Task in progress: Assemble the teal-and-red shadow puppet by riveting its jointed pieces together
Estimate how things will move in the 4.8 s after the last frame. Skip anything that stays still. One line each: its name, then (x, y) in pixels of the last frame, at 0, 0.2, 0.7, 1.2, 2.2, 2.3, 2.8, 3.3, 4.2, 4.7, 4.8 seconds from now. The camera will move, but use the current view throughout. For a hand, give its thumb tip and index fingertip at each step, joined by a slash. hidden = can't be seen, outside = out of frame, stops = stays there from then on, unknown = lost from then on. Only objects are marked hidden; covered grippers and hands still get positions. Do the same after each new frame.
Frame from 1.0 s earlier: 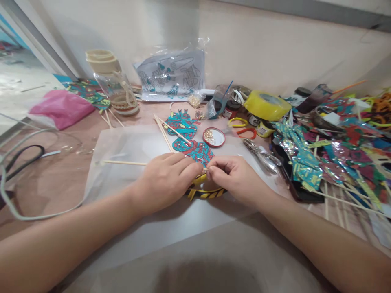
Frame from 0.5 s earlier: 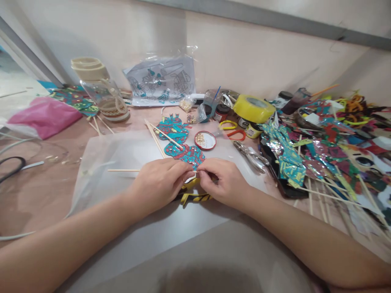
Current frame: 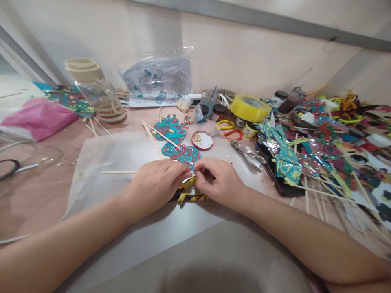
thin wooden stick: (124, 172) (122, 171) (120, 170) (123, 173) (120, 178) (119, 177) (117, 176) (120, 160) (120, 165) stops
black smartphone: (279, 177) (279, 177) (279, 177) (279, 177) (279, 177) (279, 177) (279, 177) (279, 177) (281, 171) (280, 167) (279, 164)
left hand: (187, 173)/(184, 175) (186, 175)/(185, 176) (187, 173)/(184, 173) (188, 174)/(186, 174) (185, 168)/(185, 167) (185, 168)/(184, 166) (184, 168)/(183, 166) (187, 170)/(175, 178) (188, 174)/(174, 178) (187, 173)/(176, 178) (188, 172)/(177, 177)
right hand: (199, 175)/(195, 176) (198, 176)/(194, 177) (198, 169)/(196, 172) (200, 172)/(197, 175) (200, 170)/(188, 162) (200, 170)/(187, 162) (196, 174)/(183, 164) unknown

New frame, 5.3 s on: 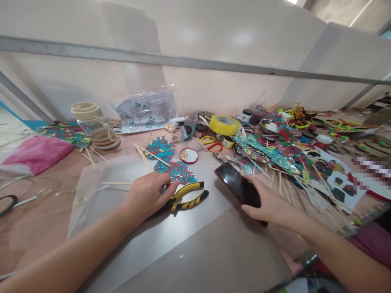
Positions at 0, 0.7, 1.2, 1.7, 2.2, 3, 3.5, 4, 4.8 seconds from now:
thin wooden stick: (120, 183) (126, 182) (129, 181) (135, 180) (140, 179) (137, 180) (128, 182) (122, 184) (121, 184)
black smartphone: (239, 189) (229, 199) (229, 199) (230, 198) (230, 198) (230, 197) (239, 194) (232, 188) (231, 179)
right hand: (243, 202)/(243, 174) (245, 203)/(238, 213) (244, 190)/(235, 188) (248, 191)/(244, 195) (253, 193)/(270, 209) (248, 255)/(227, 227) (245, 230)/(243, 202) (233, 206)/(235, 176) unknown

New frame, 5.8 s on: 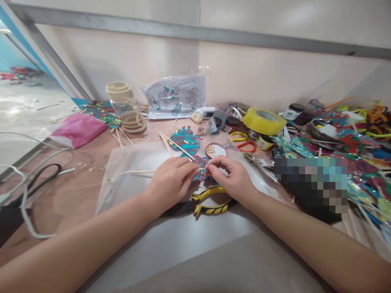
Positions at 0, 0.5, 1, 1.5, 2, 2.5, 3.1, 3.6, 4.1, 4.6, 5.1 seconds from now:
thin wooden stick: (144, 171) (146, 176) (136, 172) (144, 178) (143, 176) (145, 173) (147, 173) (146, 172) (147, 179) stops
left hand: (197, 173)/(197, 174) (198, 179)/(199, 180) (196, 182)/(199, 179) (200, 178)/(197, 178) (198, 179)/(197, 182) (200, 176)/(196, 178) (201, 177)/(198, 178) (201, 179)/(200, 180) (199, 177)/(198, 177) (201, 180)/(198, 178) (201, 182)/(197, 181)
right hand: (209, 167)/(207, 170) (209, 176)/(208, 179) (205, 177)/(206, 182) (210, 177)/(208, 179) (208, 181)/(206, 183) (209, 175)/(207, 176) (208, 174)/(207, 177) (206, 175)/(206, 181) (208, 177)/(206, 176) (210, 176)/(207, 178) (209, 179)/(206, 182)

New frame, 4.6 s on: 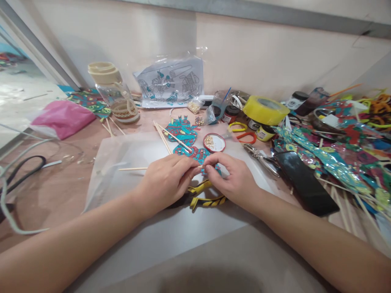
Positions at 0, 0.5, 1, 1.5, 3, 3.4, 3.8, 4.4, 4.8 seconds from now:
thin wooden stick: (137, 168) (136, 170) (128, 163) (135, 167) (136, 168) (136, 168) (128, 166) (137, 170) (136, 169)

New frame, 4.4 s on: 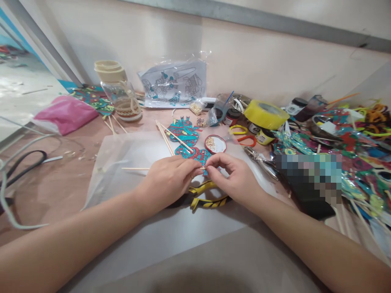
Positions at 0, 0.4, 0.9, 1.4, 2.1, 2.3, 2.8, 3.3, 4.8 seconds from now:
thin wooden stick: (140, 168) (139, 167) (138, 160) (139, 170) (140, 168) (141, 166) (140, 171) stops
right hand: (208, 169)/(206, 170) (209, 174)/(207, 176) (208, 169)/(206, 172) (209, 169)/(206, 168) (206, 168)/(206, 170) (204, 168)/(205, 173) (209, 161)/(208, 171) (208, 168)/(206, 168) (211, 172)/(208, 173)

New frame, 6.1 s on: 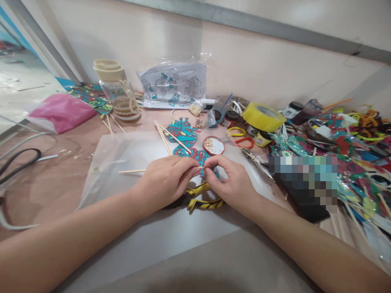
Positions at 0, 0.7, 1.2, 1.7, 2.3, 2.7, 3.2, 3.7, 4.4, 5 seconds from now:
thin wooden stick: (135, 171) (134, 172) (132, 165) (135, 173) (132, 167) (136, 160) (135, 172) (140, 165) (145, 163) (135, 170)
left hand: (197, 172)/(194, 170) (198, 173)/(196, 173) (194, 174)/(196, 174) (198, 172)/(195, 171) (195, 177)/(196, 176) (198, 171)/(196, 170) (195, 169)/(194, 170) (196, 172)/(197, 173) (194, 174)/(198, 177) (195, 168)/(194, 168)

